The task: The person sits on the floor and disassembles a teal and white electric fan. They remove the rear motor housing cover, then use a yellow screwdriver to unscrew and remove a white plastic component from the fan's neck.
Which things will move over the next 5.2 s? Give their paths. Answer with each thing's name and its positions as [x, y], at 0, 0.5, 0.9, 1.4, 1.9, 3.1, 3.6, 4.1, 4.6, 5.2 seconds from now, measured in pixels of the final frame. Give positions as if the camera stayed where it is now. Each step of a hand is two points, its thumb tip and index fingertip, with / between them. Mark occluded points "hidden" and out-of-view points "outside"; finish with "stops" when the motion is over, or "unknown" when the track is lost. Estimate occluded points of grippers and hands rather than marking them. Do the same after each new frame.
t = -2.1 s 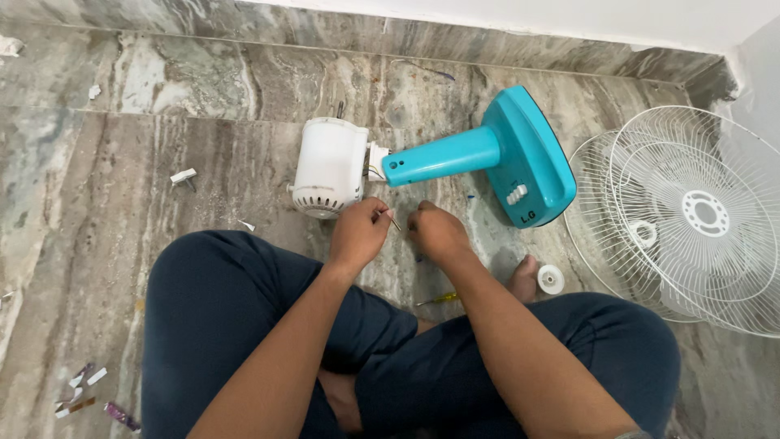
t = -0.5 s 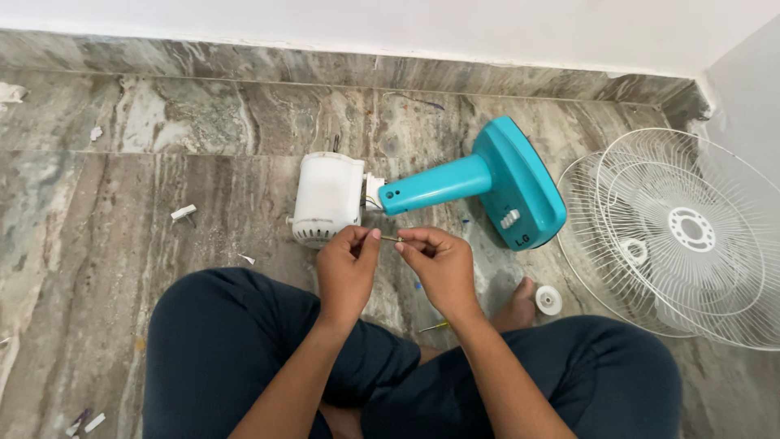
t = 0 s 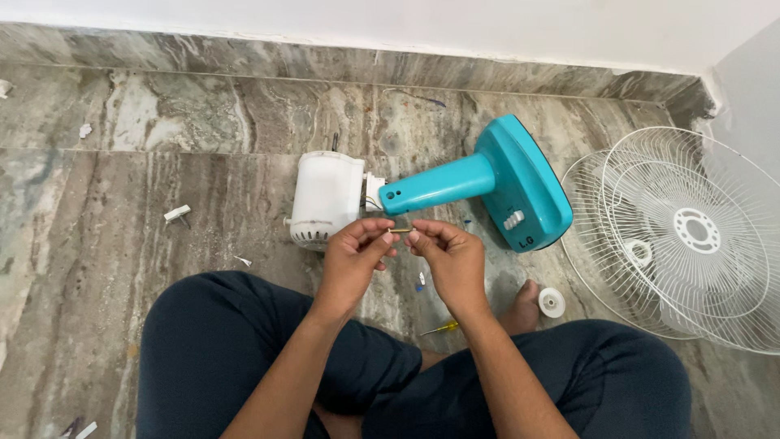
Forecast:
left hand: [388, 236]/[392, 226] [384, 238]/[388, 226] [385, 241]/[389, 227] [387, 240]/[390, 227] [386, 240]/[391, 229] [377, 230]/[389, 240] [381, 234]/[387, 247] [384, 237]/[384, 224] stops
right hand: [413, 235]/[412, 224] [407, 241]/[406, 226] [410, 240]/[406, 233] [421, 229]/[407, 243] [410, 240]/[408, 227] [408, 238]/[405, 241] [406, 244]/[406, 233] stops

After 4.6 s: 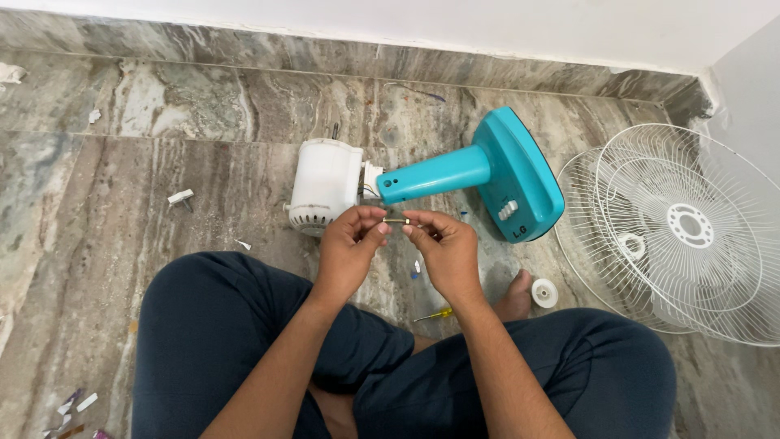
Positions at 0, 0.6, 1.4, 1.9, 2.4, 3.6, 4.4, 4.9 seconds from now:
left hand: [385, 224]/[386, 213] [385, 225]/[385, 215] [391, 228]/[392, 219] [387, 223]/[394, 227] [384, 224]/[390, 212] [385, 227]/[388, 216] [379, 218]/[386, 213] [383, 223]/[387, 209]

